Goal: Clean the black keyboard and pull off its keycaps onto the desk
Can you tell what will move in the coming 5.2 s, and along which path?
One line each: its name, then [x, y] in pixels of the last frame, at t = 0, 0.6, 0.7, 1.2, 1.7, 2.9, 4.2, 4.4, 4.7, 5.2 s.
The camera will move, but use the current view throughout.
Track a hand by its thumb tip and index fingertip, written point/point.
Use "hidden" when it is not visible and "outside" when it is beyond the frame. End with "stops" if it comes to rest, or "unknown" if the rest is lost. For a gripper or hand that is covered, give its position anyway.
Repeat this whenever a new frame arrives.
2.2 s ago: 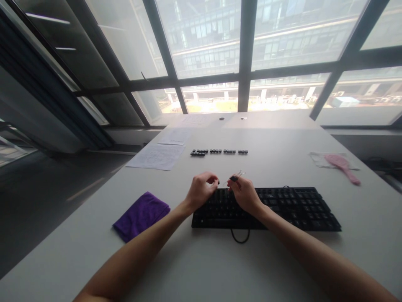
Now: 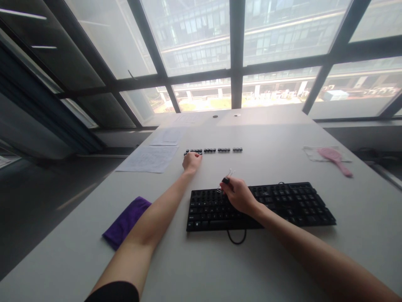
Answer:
wire keycap puller: [225, 180] [229, 177] [230, 177] [228, 182] [223, 189] [228, 186] [233, 177] stops
black keycap: hidden hidden hidden hidden hidden [220, 192] [202, 157] [204, 158] [203, 157] [204, 154]
left hand: [201, 157]/[200, 158] [205, 164]/[203, 165] [208, 171]/[207, 172] [213, 188]/[217, 185] [221, 197]/[224, 196] [225, 193]/[224, 193] [205, 159]/[204, 157] [206, 161]/[204, 161] [207, 158]/[206, 161] [205, 155]/[204, 158]
right hand: [221, 184]/[225, 191] [224, 180]/[225, 187] [225, 180]/[225, 186] [225, 186]/[227, 193] [223, 193]/[224, 198] [225, 187]/[225, 194] [228, 181]/[230, 188] stops

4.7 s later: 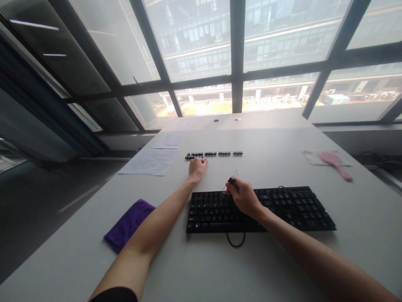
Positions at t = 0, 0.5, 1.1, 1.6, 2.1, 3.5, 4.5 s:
wire keycap puller: [231, 180] [231, 180] [233, 179] [237, 174] [230, 190] [235, 187] [240, 182]
black keycap: hidden hidden hidden hidden hidden [227, 192] [209, 159]
left hand: [208, 161]/[207, 164] [206, 158]/[205, 161] [207, 159]/[206, 162] [221, 191]/[218, 196] [222, 194]/[222, 197] [229, 197]/[231, 191] [211, 160]/[211, 160]
right hand: [228, 184]/[230, 192] [226, 185]/[230, 192] [228, 182]/[230, 189] [232, 178]/[233, 183] [228, 194]/[233, 200] [232, 189]/[230, 194] [235, 184]/[235, 191]

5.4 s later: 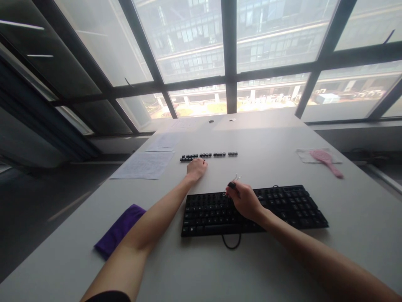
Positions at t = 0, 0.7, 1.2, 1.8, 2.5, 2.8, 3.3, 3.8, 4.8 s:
left hand: [205, 162]/[204, 166] [207, 168]/[207, 162] [209, 167]/[207, 160] [207, 167]/[204, 166] [204, 166]/[203, 167] [204, 167]/[203, 167] [209, 166]/[210, 166] [226, 195]/[222, 204] [230, 196]/[231, 196]

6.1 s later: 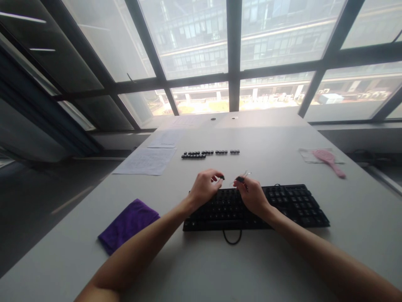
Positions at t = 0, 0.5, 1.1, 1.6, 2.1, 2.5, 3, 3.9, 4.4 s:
black keycap: [222, 179] [206, 158] [206, 159] [206, 157] stops
left hand: [222, 180]/[224, 177] [207, 160]/[205, 160] [208, 160]/[206, 162] [208, 159]/[204, 160] [210, 160]/[206, 160] [209, 160]/[209, 160] [208, 159]/[209, 160] [204, 161]/[204, 161] [201, 160]/[202, 161]

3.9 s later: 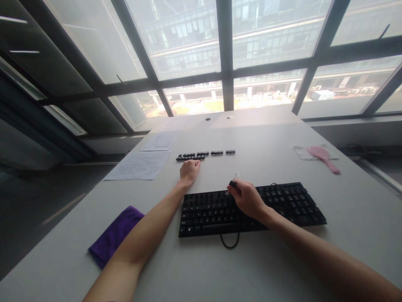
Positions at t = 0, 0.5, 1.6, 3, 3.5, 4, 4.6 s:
left hand: [199, 163]/[200, 163] [197, 162]/[197, 163] [192, 161]/[196, 158] [191, 160]/[196, 156] [195, 159]/[197, 157] [195, 160]/[195, 155] [170, 146]/[174, 140]

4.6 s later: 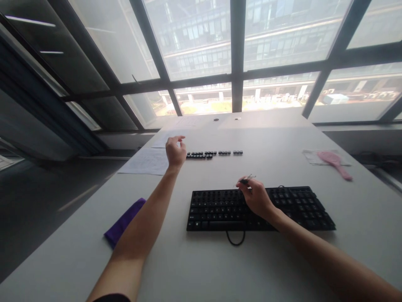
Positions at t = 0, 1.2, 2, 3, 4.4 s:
black keycap: hidden hidden hidden [237, 189] [214, 158]
left hand: [180, 144]/[184, 138] [228, 194]/[232, 195] [240, 199]/[240, 198] [238, 193]/[240, 186] [213, 160]/[215, 159]
right hand: [238, 184]/[238, 188] [238, 191]/[242, 197] [241, 192]/[241, 197] [245, 185]/[242, 189] [244, 184]/[242, 190]

